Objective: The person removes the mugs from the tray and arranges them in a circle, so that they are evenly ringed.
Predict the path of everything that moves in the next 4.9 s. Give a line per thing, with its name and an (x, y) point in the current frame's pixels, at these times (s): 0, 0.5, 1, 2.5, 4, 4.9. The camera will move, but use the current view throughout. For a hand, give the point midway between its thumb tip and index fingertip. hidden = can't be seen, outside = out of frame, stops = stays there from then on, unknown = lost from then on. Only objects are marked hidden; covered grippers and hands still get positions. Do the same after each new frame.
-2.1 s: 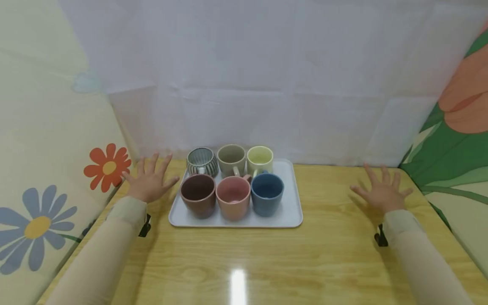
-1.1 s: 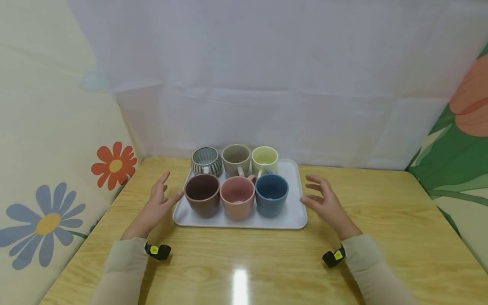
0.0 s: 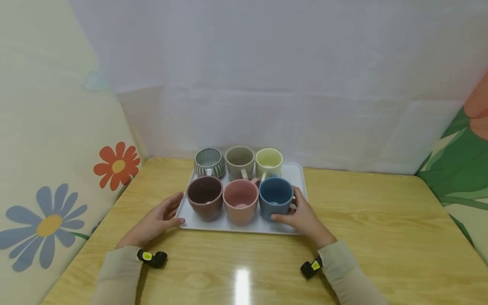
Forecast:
blue mug: (276, 198) (276, 198) (277, 198) (309, 186) (382, 176) (388, 175)
right hand: (261, 199) (261, 199) (262, 199) (293, 187) (366, 176) (374, 175)

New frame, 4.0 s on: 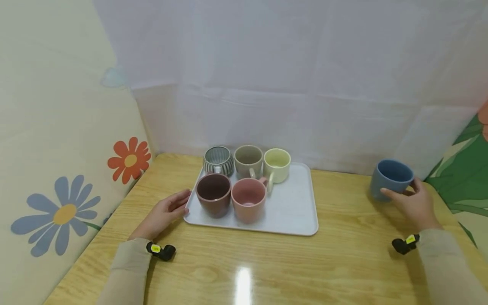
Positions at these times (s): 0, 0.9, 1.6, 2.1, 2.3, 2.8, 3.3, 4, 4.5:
blue mug: (391, 180) (397, 179) (402, 181) stops
right hand: (374, 179) (382, 178) (391, 180) (389, 183) (387, 185) (370, 188) (327, 182) (263, 193) (245, 196)

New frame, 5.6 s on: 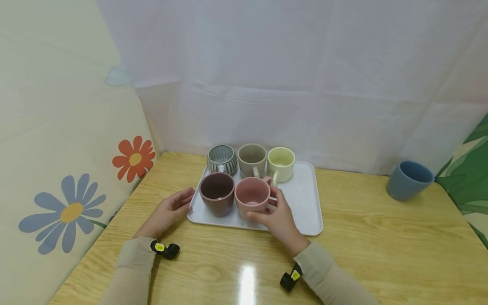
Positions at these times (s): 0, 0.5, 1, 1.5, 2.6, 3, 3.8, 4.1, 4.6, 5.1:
pink mug: (252, 199) (253, 200) (256, 199) (263, 189) (302, 173) (321, 174) (348, 177) (357, 177) (365, 180) (368, 180)
right hand: (241, 197) (241, 198) (244, 196) (251, 190) (291, 173) (309, 173) (335, 174) (343, 176) (350, 177) (357, 179)

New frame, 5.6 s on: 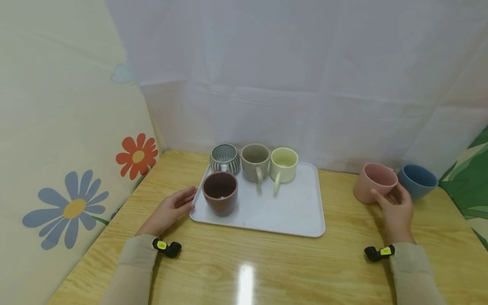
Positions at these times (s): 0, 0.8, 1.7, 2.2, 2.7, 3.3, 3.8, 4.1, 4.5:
right hand: (366, 183) (376, 188) (351, 185) (313, 190) (271, 196) (233, 199) (220, 198) (217, 196) (213, 193)

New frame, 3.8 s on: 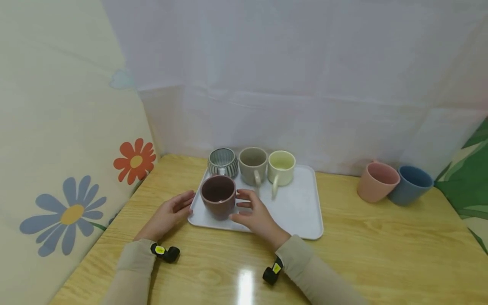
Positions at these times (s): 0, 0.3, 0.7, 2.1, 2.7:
dark brown mug: (219, 197) (219, 197) (218, 197) (223, 200) (232, 204)

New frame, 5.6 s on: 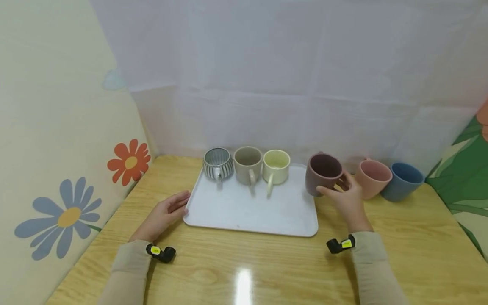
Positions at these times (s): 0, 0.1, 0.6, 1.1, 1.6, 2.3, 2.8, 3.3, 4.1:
dark brown mug: (323, 175) (326, 176) (334, 181) (337, 183) (341, 186) (347, 188) (348, 188) (347, 185) (345, 184)
right hand: (309, 174) (312, 175) (320, 180) (324, 182) (327, 184) (332, 188) (336, 190) (343, 188) (326, 179)

